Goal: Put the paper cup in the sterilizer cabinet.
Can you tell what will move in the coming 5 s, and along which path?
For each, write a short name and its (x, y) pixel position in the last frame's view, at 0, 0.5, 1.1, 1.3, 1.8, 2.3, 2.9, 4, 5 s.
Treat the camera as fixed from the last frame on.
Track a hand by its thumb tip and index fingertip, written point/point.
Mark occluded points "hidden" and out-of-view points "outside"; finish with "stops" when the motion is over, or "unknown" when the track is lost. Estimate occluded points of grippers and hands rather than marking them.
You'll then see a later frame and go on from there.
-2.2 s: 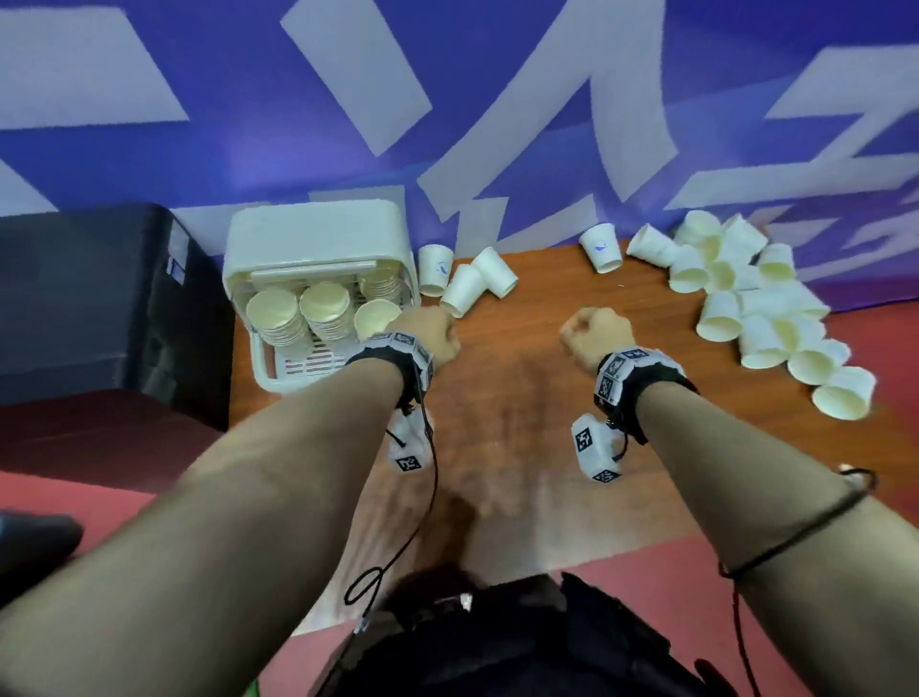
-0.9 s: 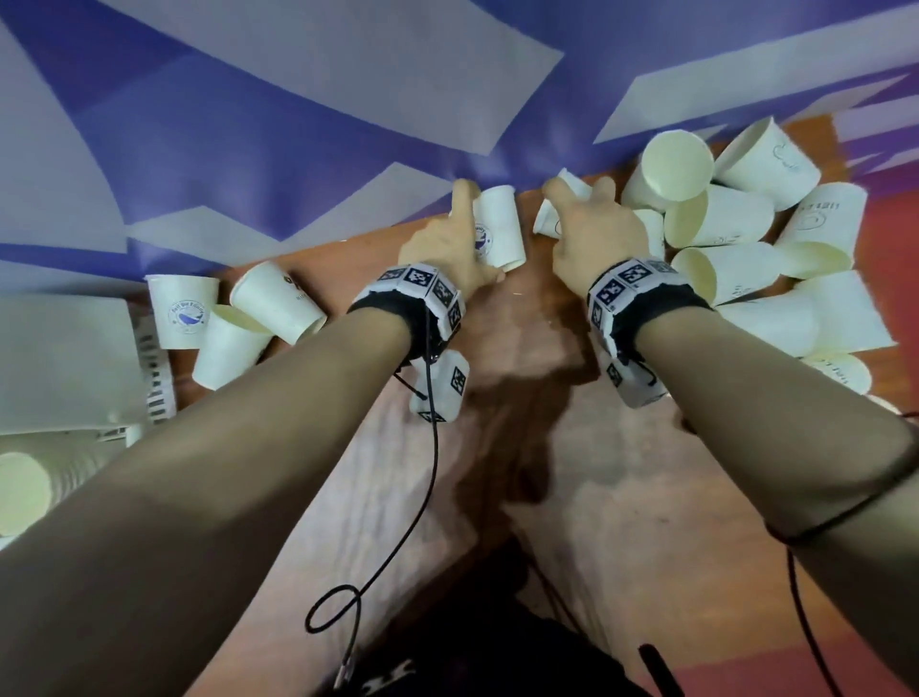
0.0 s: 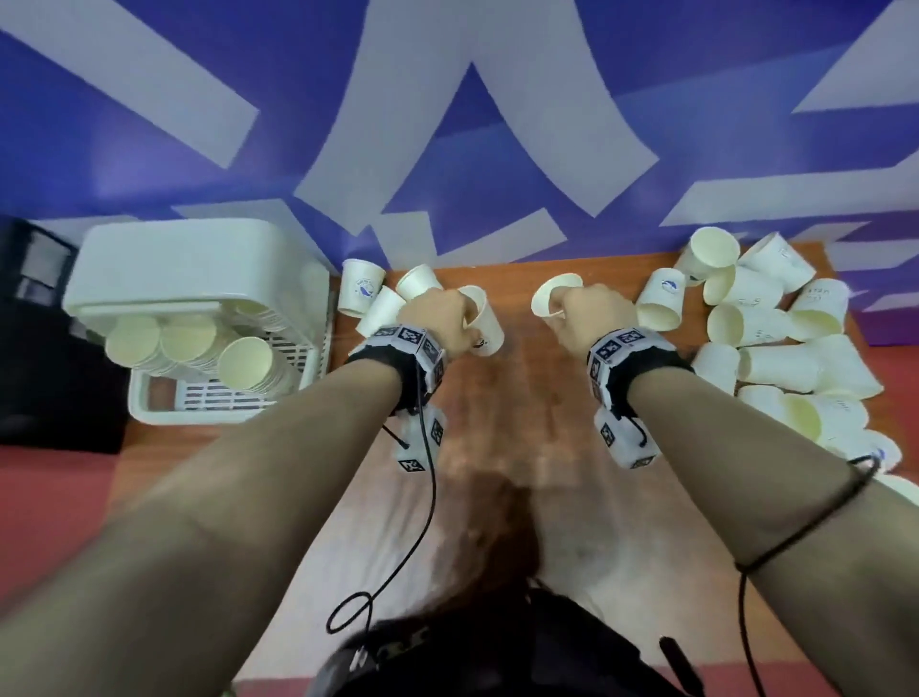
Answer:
white paper cup with blue logo: (481, 320) (268, 391) (206, 358) (234, 357) hidden hidden hidden hidden hidden
white paper cup: (554, 296) (377, 400) (332, 371) (329, 361) (223, 346) (231, 362) stops
white paper cup: (381, 310) (381, 310) (381, 310) (381, 310) (381, 310) (381, 310) (381, 310) (399, 319) (199, 484)
white paper cup: (419, 282) (419, 282) (419, 282) (419, 282) (419, 282) (419, 282) (419, 282) (438, 311) (247, 478)
left hand: (474, 328)/(465, 321) (247, 416)/(246, 410) (190, 388)/(181, 401) (205, 386)/(213, 376) (162, 409)/(172, 386) (158, 428)/(167, 412) (319, 433)/(321, 418) (395, 333)/(378, 318) (191, 512)/(195, 499)
right hand: (555, 311)/(557, 304) (366, 414)/(372, 399) (311, 387)/(323, 371) (309, 377)/(318, 360) (194, 385)/(204, 369) (280, 408)/(281, 374) (457, 466)/(467, 439) (448, 308)/(449, 296) (232, 504)/(247, 480)

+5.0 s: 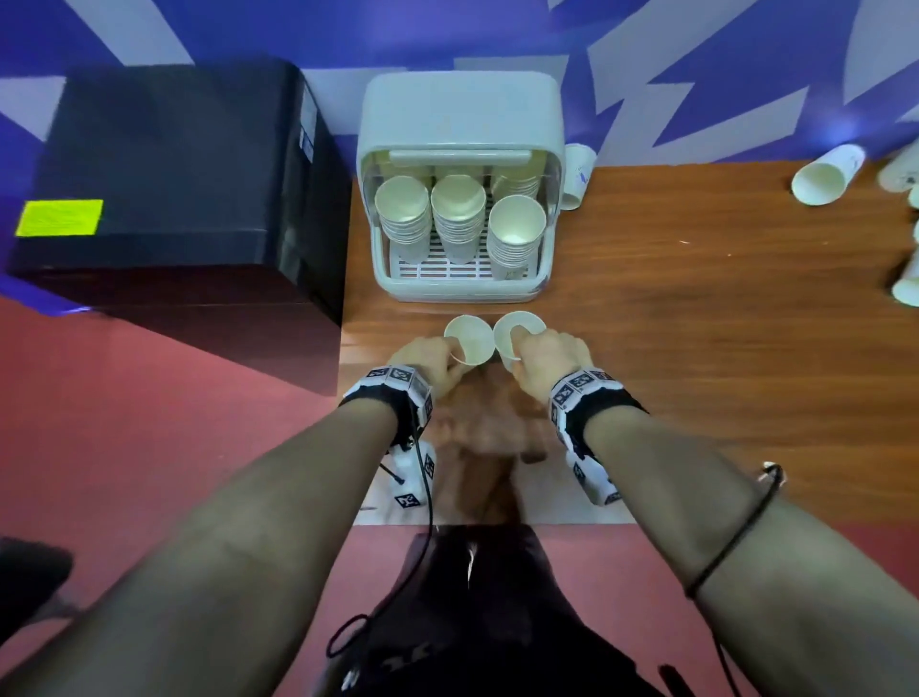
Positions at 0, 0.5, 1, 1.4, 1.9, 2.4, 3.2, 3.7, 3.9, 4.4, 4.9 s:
white paper cup: (468, 341) (448, 291) (426, 236) (457, 211) (466, 204) (459, 208) (445, 211) (454, 207) (457, 208) (453, 196) (453, 196)
white paper cup: (517, 336) (504, 263) (523, 188) (514, 210) (523, 225) (508, 213) (509, 215) (510, 208) (509, 203) (509, 228) (510, 224)
stack of white paper cups: (514, 243) (514, 243) (514, 243) (514, 243) (509, 251) (503, 240) (506, 225) (504, 227) (503, 224) (507, 242) (509, 236)
left hand: (469, 363)/(458, 357) (436, 313)/(435, 303) (417, 263)/(407, 258) (437, 244)/(433, 239) (449, 231)/(440, 223) (440, 233)/(436, 224) (429, 250)/(423, 236) (442, 240)/(434, 228) (441, 241)/(440, 218) (445, 260)/(455, 258) (523, 271)/(509, 246)
right hand: (516, 355)/(521, 337) (524, 274)/(529, 256) (524, 214)/(532, 201) (549, 231)/(530, 229) (562, 245)/(542, 248) (534, 241)/(527, 227) (484, 259)/(487, 255) (493, 251)/(473, 233) (506, 247)/(486, 227) (545, 251)/(553, 228) (511, 276)/(528, 227)

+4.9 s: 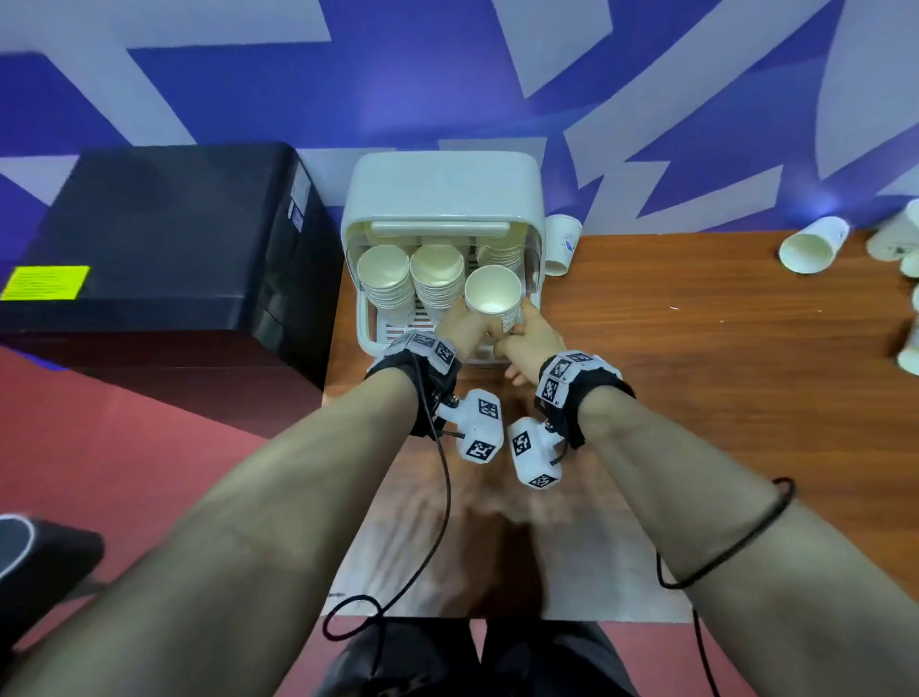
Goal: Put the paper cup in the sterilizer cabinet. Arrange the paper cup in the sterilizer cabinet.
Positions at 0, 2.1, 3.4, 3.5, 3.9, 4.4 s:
white paper cup: (492, 290) (488, 267) stops
stack of white paper cups: (492, 302) (488, 283) stops
white paper cup with smiley print: outside outside outside outside (907, 346) (675, 340)
white paper cup: hidden outside outside outside outside (772, 358)
left hand: (504, 338)/(493, 312) (585, 358)/(574, 368) (916, 358)/(896, 327) (910, 356)/(891, 331) (871, 342)/(839, 347) (648, 344)/(618, 361)
right hand: (494, 343)/(511, 293) (713, 399)/(700, 400) outside outside outside (784, 348)/(765, 352)

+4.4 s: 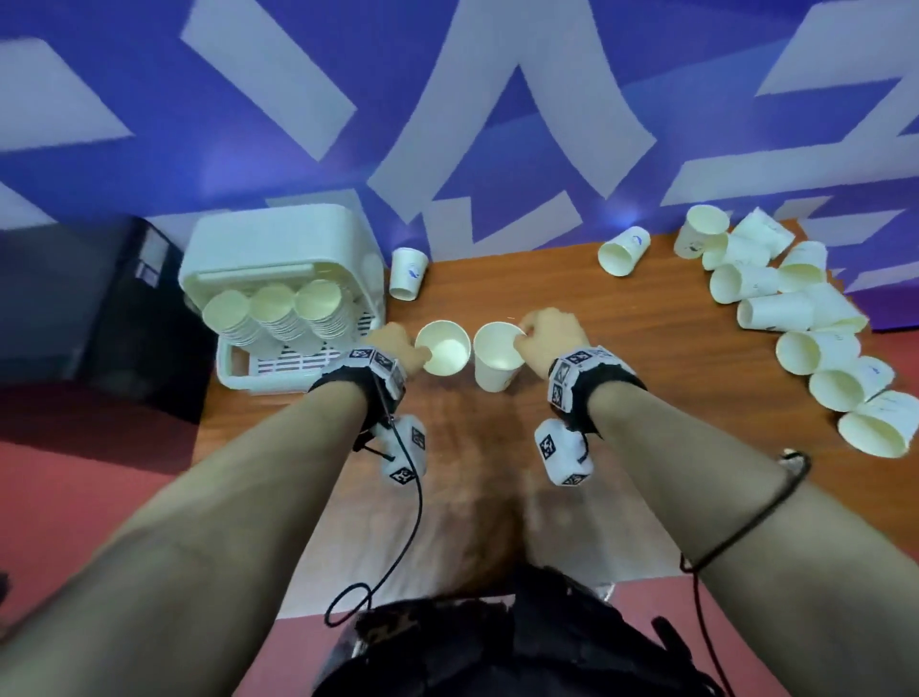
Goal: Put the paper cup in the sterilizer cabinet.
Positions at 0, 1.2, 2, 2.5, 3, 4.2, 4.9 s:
white paper cup with smiley print: (442, 348) (240, 353) (249, 358) stops
white paper cup: (497, 355) (291, 350) stops
white paper cup with blue logo: (850, 384) (850, 384) (850, 384) (850, 384) (850, 384) (834, 389) (670, 186)
white paper cup with black lettering: (880, 424) (880, 424) (880, 424) (880, 424) (872, 416) (842, 441) (763, 237)
left hand: (426, 354)/(408, 371) (228, 362)/(230, 382) (271, 384)/(270, 398) (489, 378)/(480, 397) (726, 395)/(726, 403) (853, 360)/(837, 355) (651, 152)/(632, 164)
right hand: (527, 345)/(518, 349) (316, 342)/(316, 337) (371, 360)/(367, 371) (622, 409)/(620, 423) (908, 435)/outside (917, 453)/(898, 412) (848, 228)/(845, 242)

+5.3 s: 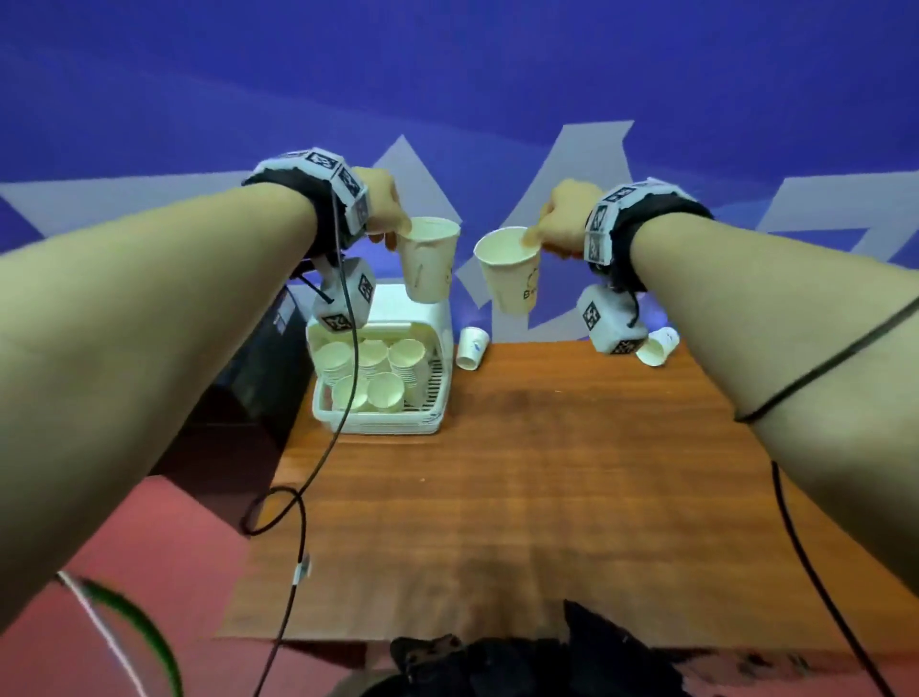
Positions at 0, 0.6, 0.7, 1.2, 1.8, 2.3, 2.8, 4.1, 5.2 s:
white paper cup with blue logo: (428, 257) (314, 247) (308, 232) (328, 324) (340, 387) stops
white paper cup with black lettering: (510, 267) (399, 249) (391, 233) (394, 319) (386, 374) (382, 390) stops
white paper cup with black print: (786, 399) (786, 399) (786, 399) (786, 399) (786, 399) (786, 399) (786, 399) (790, 407) (816, 292)
white paper cup with smiley print: (841, 443) (841, 443) (841, 443) (841, 443) (841, 443) (841, 443) (841, 443) (841, 463) (906, 334)
left hand: (393, 230)/(388, 247) (273, 225)/(270, 247) (270, 212)/(265, 231) (299, 316)/(283, 314) (313, 375)/(299, 380) (330, 378)/(319, 385) (569, 387)/(555, 393) (831, 396)/(828, 387) (828, 260)/(822, 263)
right hand: (535, 241)/(548, 253) (416, 219)/(422, 230) (413, 208)/(419, 220) (408, 299)/(416, 306) (385, 365)/(391, 375) (398, 381)/(410, 392) (693, 442)/(699, 461) (851, 460)/(871, 441) outside

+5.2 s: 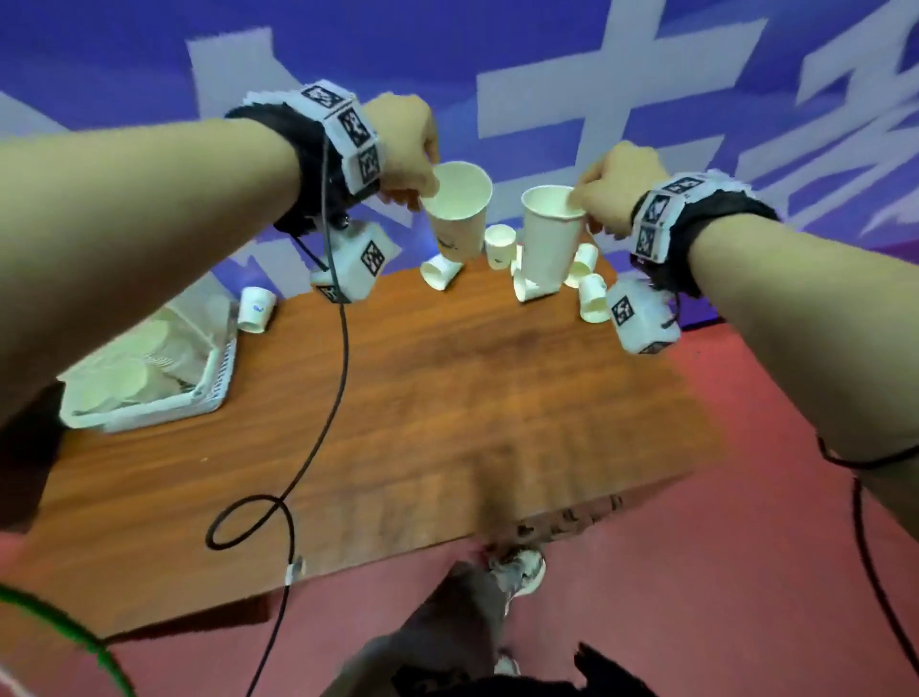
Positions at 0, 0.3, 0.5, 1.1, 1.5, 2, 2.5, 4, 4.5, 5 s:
white paper cup with black print: (458, 208) (236, 232) (79, 257) outside outside (15, 376) (19, 384) hidden hidden hidden
white paper cup with smiley print: (551, 234) (355, 228) (193, 244) outside (18, 327) (65, 362) (78, 365) hidden hidden hidden
left hand: (416, 179)/(421, 183) (176, 187)/(177, 203) (8, 218)/(13, 233) outside outside (12, 374)/(10, 374) (15, 383)/(11, 385) (261, 236)/(259, 247) (428, 248)/(418, 251) (538, 241)/(532, 243)
right hand: (583, 203)/(579, 213) (377, 185)/(384, 203) (206, 198)/(223, 216) outside (51, 293)/(69, 302) (120, 340)/(117, 343) (119, 342)/(140, 343) (426, 267)/(424, 281) (610, 260)/(610, 274) (620, 293)/(619, 282)

